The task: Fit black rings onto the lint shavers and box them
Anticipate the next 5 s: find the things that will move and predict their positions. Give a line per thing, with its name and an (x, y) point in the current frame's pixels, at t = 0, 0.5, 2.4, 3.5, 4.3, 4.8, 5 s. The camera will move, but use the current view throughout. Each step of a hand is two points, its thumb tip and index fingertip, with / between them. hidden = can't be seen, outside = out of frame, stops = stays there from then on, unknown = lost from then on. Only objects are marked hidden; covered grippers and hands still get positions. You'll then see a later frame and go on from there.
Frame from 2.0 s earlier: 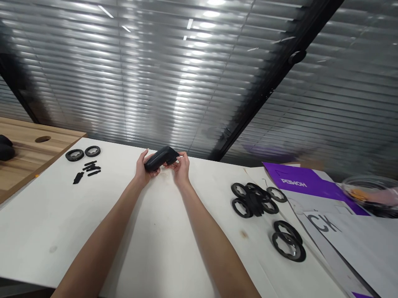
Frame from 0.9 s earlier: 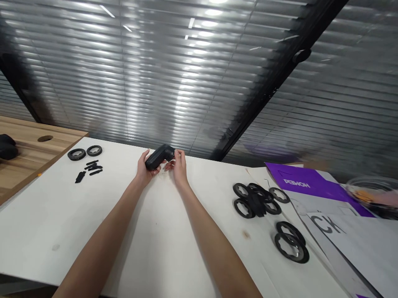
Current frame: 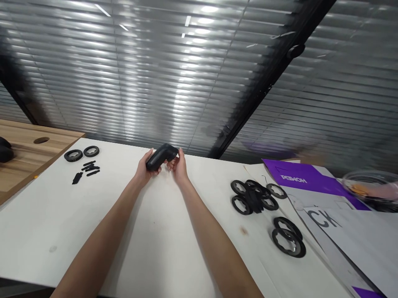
black lint shaver: (163, 154) (167, 157) (149, 153) (147, 152) (148, 151) stops
black shaver handle cover: (154, 162) (161, 166) (151, 166) (168, 155) (151, 161) stops
left hand: (155, 148)/(161, 156) (162, 150)/(164, 157) (141, 152)/(156, 150) (140, 151)/(149, 147) (141, 151)/(156, 149) (144, 151)/(155, 149) (146, 148)/(153, 151)
right hand: (179, 143)/(173, 156) (171, 147)/(176, 151) (151, 165)/(147, 161) (164, 152)/(167, 150) (148, 165)/(146, 154) stops

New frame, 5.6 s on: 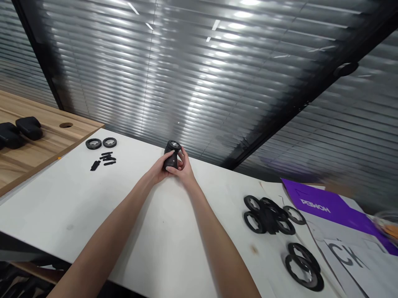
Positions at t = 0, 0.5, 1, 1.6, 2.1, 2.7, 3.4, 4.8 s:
black lint shaver: (172, 153) (172, 155) (171, 155) (172, 153) (180, 161) (179, 164) (180, 166) (163, 153)
black shaver handle cover: (170, 163) (170, 165) (169, 166) (171, 164) (182, 174) (180, 177) (181, 181) (173, 158)
left hand: (173, 152)/(180, 156) (176, 156)/(180, 160) (176, 155)/(179, 162) (169, 148)/(178, 156) (185, 157)/(176, 151) (176, 153)/(176, 153) (189, 175)/(180, 153) (160, 144)/(156, 144)
right hand: (165, 167)/(178, 146) (169, 167)/(172, 148) (167, 167)/(173, 148) (173, 163)/(174, 148) (197, 156)/(186, 149) (192, 156)/(182, 153) (179, 158)/(181, 146) (166, 159)/(177, 153)

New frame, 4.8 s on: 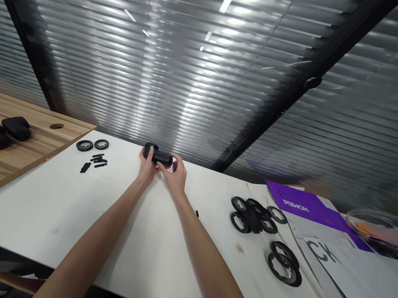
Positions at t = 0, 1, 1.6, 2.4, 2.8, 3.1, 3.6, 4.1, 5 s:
black lint shaver: (155, 155) (153, 153) (159, 154) (160, 154) (157, 154) (156, 154) (160, 154) (163, 154) (167, 154)
black shaver handle cover: (165, 160) (174, 164) (175, 164) (176, 164) (174, 163) (173, 162) (171, 162) (174, 163) (177, 162)
left hand: (152, 146)/(148, 146) (152, 145)/(143, 145) (161, 147)/(150, 145) (165, 150)/(151, 144) (161, 148)/(149, 144) (155, 145)/(148, 144) (160, 148)/(150, 143) (170, 158)/(153, 143) (164, 150)/(159, 142)
right hand: (158, 161)/(169, 156) (170, 155)/(168, 157) (171, 155)/(170, 155) (173, 154)/(172, 158) (170, 157)/(172, 157) (170, 156)/(169, 155) (166, 158)/(170, 154) (168, 158)/(168, 157) (171, 158)/(175, 160)

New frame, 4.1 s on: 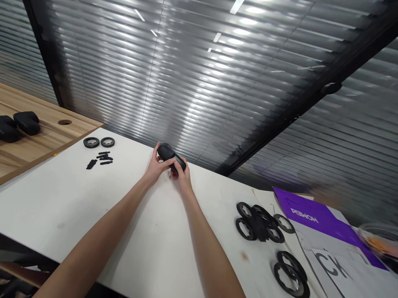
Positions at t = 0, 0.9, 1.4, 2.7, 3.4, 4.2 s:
left hand: (175, 159)/(158, 143) (170, 150)/(164, 142) (172, 150)/(166, 143) (169, 149)/(159, 145) (172, 152)/(161, 144) (169, 150)/(159, 144)
right hand: (174, 159)/(173, 158) (177, 160)/(180, 161) (175, 160)/(181, 165) (168, 162)/(175, 157) (171, 160)/(174, 159) (170, 160)/(171, 158)

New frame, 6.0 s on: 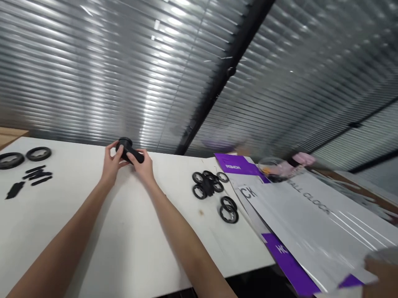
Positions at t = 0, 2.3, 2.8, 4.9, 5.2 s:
black lint shaver: (127, 151) outside hidden hidden hidden
black plastic ring: (228, 214) (228, 214) (228, 214) (197, 210) (185, 216)

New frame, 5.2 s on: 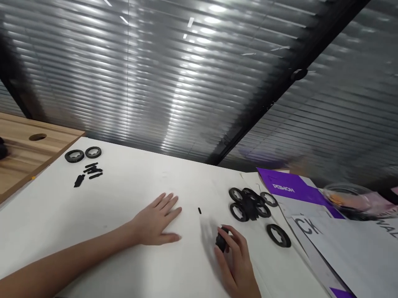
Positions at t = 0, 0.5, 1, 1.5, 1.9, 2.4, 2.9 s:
black plastic ring: (221, 240) (215, 235) (213, 233) (196, 213) (194, 217) (197, 214) (198, 212)
left hand: (179, 240)/(180, 210) (177, 234)/(179, 204) (180, 232)/(179, 202) (176, 230)/(178, 205) (175, 229)/(179, 209) (178, 225)/(180, 209) (180, 218)/(180, 209)
right hand: (219, 248)/(213, 230) (209, 238)/(205, 221) (209, 233)/(204, 217) (192, 213)/(187, 202) (189, 215)/(183, 204) (192, 211)/(189, 202) (195, 209)/(193, 200)

